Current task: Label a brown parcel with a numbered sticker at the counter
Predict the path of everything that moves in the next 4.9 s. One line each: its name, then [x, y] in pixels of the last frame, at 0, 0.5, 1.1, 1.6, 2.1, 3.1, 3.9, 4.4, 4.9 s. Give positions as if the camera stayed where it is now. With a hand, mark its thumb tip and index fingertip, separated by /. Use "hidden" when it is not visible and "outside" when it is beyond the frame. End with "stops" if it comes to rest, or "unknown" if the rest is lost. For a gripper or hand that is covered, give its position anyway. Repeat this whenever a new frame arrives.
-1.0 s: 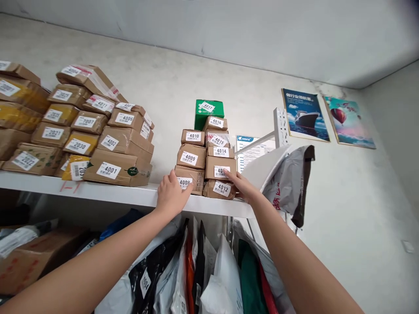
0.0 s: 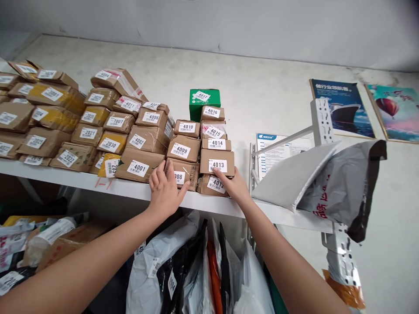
green cardboard box: [204, 100] [209, 95] [196, 92] [155, 88] [158, 92] [152, 91] [156, 93] [153, 91] [153, 91]
left hand: [186, 178]/[169, 160] [222, 107]/[196, 87] [207, 93]/[183, 72] [165, 102]/[146, 72] [169, 104]/[151, 81] [190, 133]/[193, 121] [147, 109]/[145, 93] [147, 113]/[148, 105] [148, 110]/[148, 110]
right hand: [214, 168]/[223, 169] [215, 171]/[223, 170] [217, 172]/[224, 173] [218, 170]/[226, 173] [219, 171]/[229, 172] [220, 170]/[230, 168] [226, 161]/[240, 156] [161, 114]/[166, 112] [155, 103]/[165, 112]

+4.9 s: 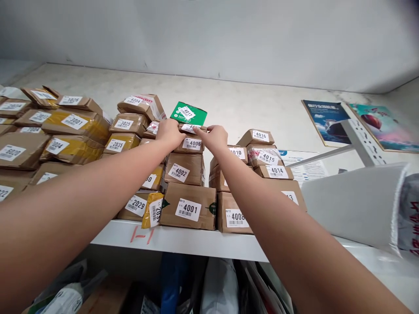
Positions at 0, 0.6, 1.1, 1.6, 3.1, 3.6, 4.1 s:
left hand: [183, 136]/[181, 135] [185, 131]/[181, 130] [187, 127]/[191, 126] [185, 127]/[188, 127] [187, 131]/[191, 132] [172, 132]/[176, 118] [175, 135]/[159, 118]
right hand: [193, 128]/[201, 136] [196, 131]/[203, 130] [199, 133]/[200, 125] [199, 132]/[196, 129] [186, 121]/[191, 110] unknown

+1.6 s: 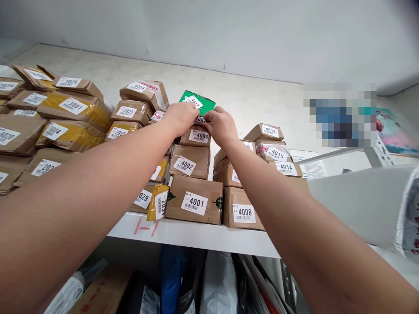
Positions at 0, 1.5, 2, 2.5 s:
left hand: [192, 117]/[194, 117] [193, 121]/[197, 123] [178, 122]/[182, 107] [181, 126]/[163, 107]
right hand: [206, 123]/[203, 121] [193, 110]/[198, 100] unknown

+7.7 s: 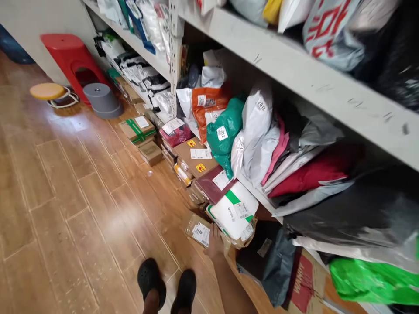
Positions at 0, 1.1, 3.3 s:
long brown parcel 5008: [204, 235] [204, 265] hidden
right hand: [207, 253]/[212, 225] [203, 283]/[210, 250] unknown

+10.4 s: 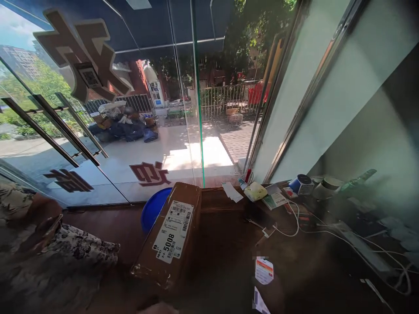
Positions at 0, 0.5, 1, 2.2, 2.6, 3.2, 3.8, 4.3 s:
smartphone: [263, 283] [230, 285] [219, 277] [220, 275] [220, 277] [223, 283] stops
right hand: [253, 272]/[259, 272] [232, 264]/[232, 258] [223, 289]/[219, 265] [224, 292]/[224, 261] [226, 275]/[220, 262] [237, 263]/[226, 269] [224, 260]/[225, 255] [224, 256]/[228, 251]

